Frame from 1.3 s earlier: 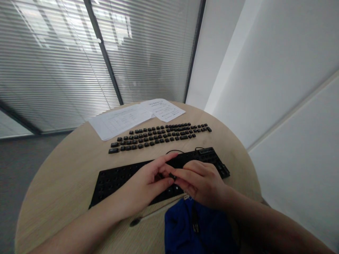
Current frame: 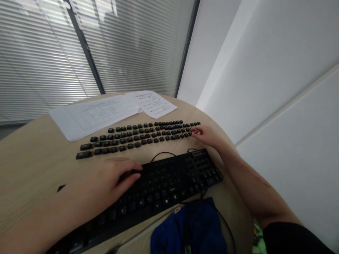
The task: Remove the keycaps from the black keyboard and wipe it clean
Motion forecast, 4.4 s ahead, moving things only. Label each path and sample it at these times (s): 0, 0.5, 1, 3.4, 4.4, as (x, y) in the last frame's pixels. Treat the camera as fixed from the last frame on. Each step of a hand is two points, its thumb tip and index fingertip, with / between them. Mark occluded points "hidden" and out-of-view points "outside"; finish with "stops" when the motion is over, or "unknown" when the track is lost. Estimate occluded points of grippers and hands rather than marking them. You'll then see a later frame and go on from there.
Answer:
keycap puller with black handle and wire loops: hidden hidden hidden (208, 148) (86, 241)
left hand: (139, 173)/(143, 173) (125, 164)/(126, 164) (131, 174)/(128, 168) (102, 192)/(104, 191) (97, 210)/(105, 201)
right hand: (192, 135)/(189, 131) (199, 124)/(197, 129) (204, 120)/(199, 126) (194, 135)/(189, 147) outside

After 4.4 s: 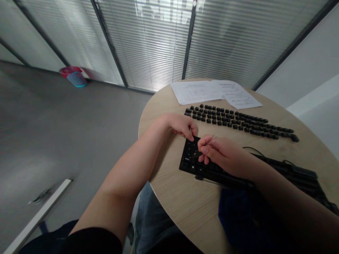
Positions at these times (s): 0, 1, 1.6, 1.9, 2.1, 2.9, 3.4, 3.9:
keycap puller with black handle and wire loops: (206, 148) (201, 150) (196, 157) (197, 156) (200, 156) (204, 154) (210, 152) (221, 153)
right hand: (198, 149)/(200, 155) (194, 153)/(195, 155) (188, 160)/(189, 163) (190, 157)/(190, 159) (193, 157)/(191, 159) (197, 154)/(196, 156) (203, 152)/(201, 155) (215, 158)/(208, 162)

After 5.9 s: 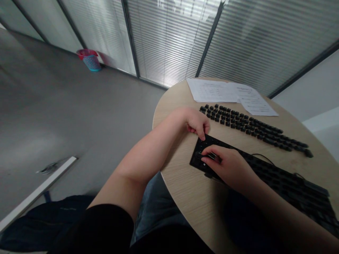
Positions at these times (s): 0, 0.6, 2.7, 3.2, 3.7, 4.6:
wide black Shift keycap: (199, 155) (199, 155) (200, 153) (197, 149) (197, 135) (196, 118)
left hand: (203, 142)/(203, 138) (204, 141)/(204, 138) (197, 156)/(201, 162) (197, 153)/(198, 154) (214, 148)/(216, 156) (189, 142)/(189, 149)

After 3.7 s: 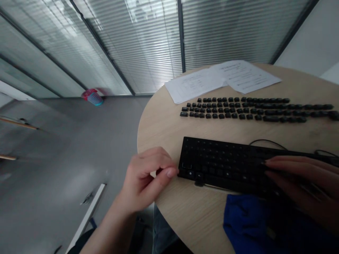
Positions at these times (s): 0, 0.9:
wide black Shift keycap: (182, 143) (182, 122)
left hand: (174, 170)/(178, 179) (174, 154)/(176, 161)
right hand: (273, 176)/(266, 166) (183, 124)/(183, 124)

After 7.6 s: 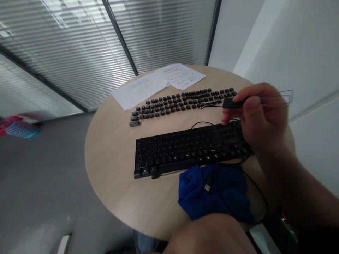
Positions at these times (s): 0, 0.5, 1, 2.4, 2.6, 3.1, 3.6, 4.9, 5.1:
keycap puller with black handle and wire loops: (234, 103) (219, 114) (179, 154) (152, 158) (151, 161) (152, 163) (159, 163) (157, 159) (158, 162)
right hand: (245, 99)/(235, 104) (224, 113)/(218, 113) (177, 153)/(176, 156) (143, 163)/(151, 168) (141, 166)/(150, 170) (143, 167)/(151, 172) (152, 169)/(155, 172) (152, 163)/(155, 167) (151, 165)/(155, 169)

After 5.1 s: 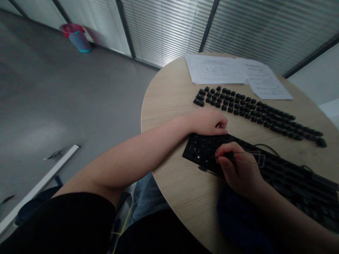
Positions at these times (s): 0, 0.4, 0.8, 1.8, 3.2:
keycap puller with black handle and wire loops: (229, 156) (241, 153) (278, 154) (311, 177) (300, 183)
small black keycap: (208, 159) (212, 147) (235, 139) (214, 89) (208, 100)
left hand: (226, 131)/(218, 132) (226, 132)/(218, 132) (239, 123)/(245, 123) (217, 97)/(219, 91) (207, 101)/(211, 99)
right hand: (217, 154)/(217, 159) (237, 154)/(232, 155) (271, 152)/(256, 154) (296, 178)/(301, 181) (285, 176)/(283, 180)

